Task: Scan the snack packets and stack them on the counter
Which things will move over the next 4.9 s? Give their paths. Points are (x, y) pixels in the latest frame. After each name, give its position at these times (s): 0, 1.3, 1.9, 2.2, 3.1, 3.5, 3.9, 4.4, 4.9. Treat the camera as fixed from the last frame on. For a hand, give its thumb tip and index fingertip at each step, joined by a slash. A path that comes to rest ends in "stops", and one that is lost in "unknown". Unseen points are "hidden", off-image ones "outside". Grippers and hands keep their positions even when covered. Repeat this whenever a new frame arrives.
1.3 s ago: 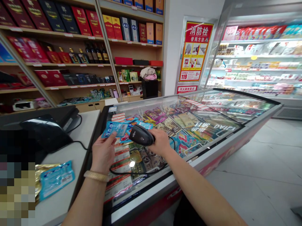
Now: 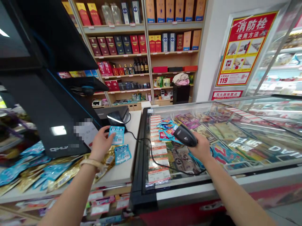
black handheld barcode scanner: (185, 136) (196, 131) (194, 131) (195, 130) (182, 136) (179, 136) (180, 137) (183, 136) (184, 138)
blue snack packet: (117, 135) (122, 141) stops
blue snack packet: hidden hidden hidden (175, 124) (160, 126) (160, 126) (160, 126) (152, 127) (114, 141)
left hand: (116, 133)/(112, 127) (179, 131)/(176, 121) (184, 133)/(184, 132) (176, 127)/(178, 127) (161, 127)/(158, 126) (160, 126)/(157, 125) (160, 126)/(157, 125) (150, 127)/(145, 123) (113, 138)/(111, 134)
right hand: (188, 141)/(186, 136) (194, 134)/(196, 132) (196, 135)/(197, 131) (194, 134)/(196, 132) (185, 141)/(183, 134) (183, 143)/(182, 136) (183, 143)/(182, 137) (186, 142)/(184, 136) (187, 142)/(185, 137)

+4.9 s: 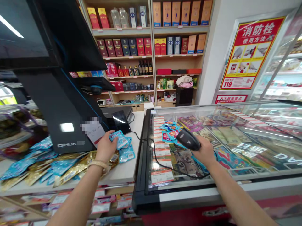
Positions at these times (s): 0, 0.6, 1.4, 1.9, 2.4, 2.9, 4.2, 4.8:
black handheld barcode scanner: (188, 139) (188, 139) (196, 133) (195, 133) (195, 134) (189, 136) (187, 137) (188, 139)
blue snack packet: hidden hidden hidden hidden (177, 135) (164, 128) (162, 127) (119, 136)
left hand: (118, 136)/(115, 132) (117, 139)/(116, 135) (188, 143)/(187, 137) (183, 143)/(183, 139) (176, 137)/(176, 135) (166, 128)/(159, 127) (162, 126)/(155, 125) (120, 134)/(120, 134)
right hand: (191, 144)/(189, 139) (191, 144)/(189, 139) (196, 137)/(197, 133) (197, 137)/(197, 133) (196, 137)/(195, 133) (191, 141)/(190, 136) (189, 143)/(188, 137) (192, 143)/(190, 138)

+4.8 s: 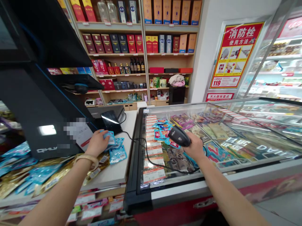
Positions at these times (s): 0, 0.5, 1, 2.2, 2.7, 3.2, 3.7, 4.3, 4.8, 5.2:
black handheld barcode scanner: (179, 137) (180, 135) (186, 132) (180, 134) (175, 136) (174, 137) (176, 137) (179, 137) (182, 135) (184, 134)
blue snack packet: hidden hidden hidden (153, 128) (151, 127) (150, 127) (150, 128) (109, 139) (110, 139) (112, 139)
left hand: (109, 136)/(109, 135) (113, 134)/(111, 129) (169, 140)/(171, 132) (155, 128)/(152, 127) (153, 128)/(150, 125) (152, 127)/(150, 124) (151, 127)/(148, 126) (110, 134)/(110, 134) (114, 128)/(113, 122) (163, 129)/(162, 118)
right hand: (183, 141)/(180, 136) (183, 140)/(181, 136) (187, 136)/(187, 133) (181, 138)/(181, 134) (177, 142)/(176, 137) (177, 143)/(176, 137) (178, 142)/(178, 136) (181, 142)/(180, 139) (183, 139)/(183, 137) (185, 137)/(185, 135)

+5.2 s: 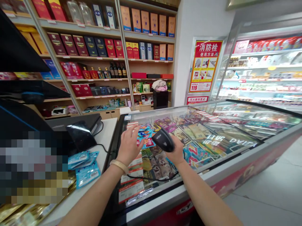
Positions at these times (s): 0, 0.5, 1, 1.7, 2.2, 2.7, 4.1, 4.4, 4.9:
black handheld barcode scanner: (163, 141) (162, 140) (162, 140) (162, 141) (161, 142) (154, 146) (156, 145) stops
blue snack packet: hidden hidden hidden (149, 144) (135, 139) (128, 138) (102, 142) (68, 164) (71, 165)
left hand: (142, 138)/(141, 127) (150, 146)/(149, 142) (148, 151)/(153, 147) (147, 153)/(152, 148) (135, 141)/(137, 140) (130, 138)/(128, 135) (99, 141)/(92, 135) (63, 160)/(64, 156) (61, 155)/(63, 150)
right hand: (164, 144)/(165, 142) (162, 143)/(164, 142) (164, 144)/(163, 142) (164, 145)/(163, 142) (161, 146)/(162, 142) (157, 152)/(155, 145) (160, 151)/(158, 145) (160, 151)/(158, 145) (161, 148)/(160, 144)

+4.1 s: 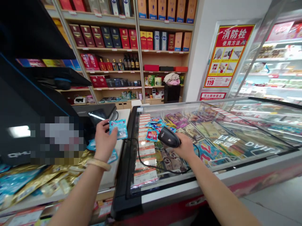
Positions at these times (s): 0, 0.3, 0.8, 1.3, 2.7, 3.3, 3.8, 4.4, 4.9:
blue snack packet: (118, 129) (90, 145) (93, 146) (93, 146) (93, 146) (93, 146) (93, 146) (93, 146) hidden
blue snack packet: (152, 135) (152, 135) (152, 135) (156, 133) (148, 135) (141, 131) (140, 131) (140, 131) (92, 137)
left hand: (117, 128)/(110, 122) (87, 141)/(87, 137) (86, 136)/(87, 132) (158, 135)/(154, 130) (153, 137)/(147, 130) (141, 129)/(135, 128) (139, 129)/(134, 128) (137, 128)/(132, 127) (92, 131)/(87, 127)

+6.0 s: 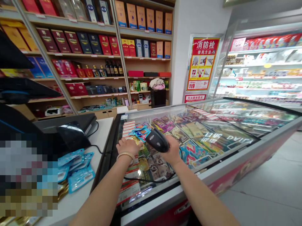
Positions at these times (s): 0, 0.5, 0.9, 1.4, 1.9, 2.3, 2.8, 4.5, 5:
black handheld barcode scanner: (158, 141) (157, 140) (154, 143) (151, 147) (150, 146) (151, 146) (153, 146) (165, 136) (153, 144)
gold snack packet: (137, 142) (135, 143) (127, 134) (128, 133) (128, 133) (127, 134) (112, 133) hidden hidden
left hand: (141, 142)/(130, 143) (136, 144)/(132, 148) (125, 139)/(121, 142) (125, 139)/(120, 142) (125, 139)/(120, 142) (124, 139)/(120, 142) (104, 139)/(100, 143) (153, 143)/(157, 140) (122, 139)/(120, 136)
right hand: (159, 145)/(159, 141) (160, 146)/(158, 141) (156, 148)/(155, 143) (154, 152)/(153, 146) (154, 152)/(152, 147) (154, 153)/(153, 147) (155, 151)/(154, 146) (165, 141)/(165, 138) (155, 149)/(154, 145)

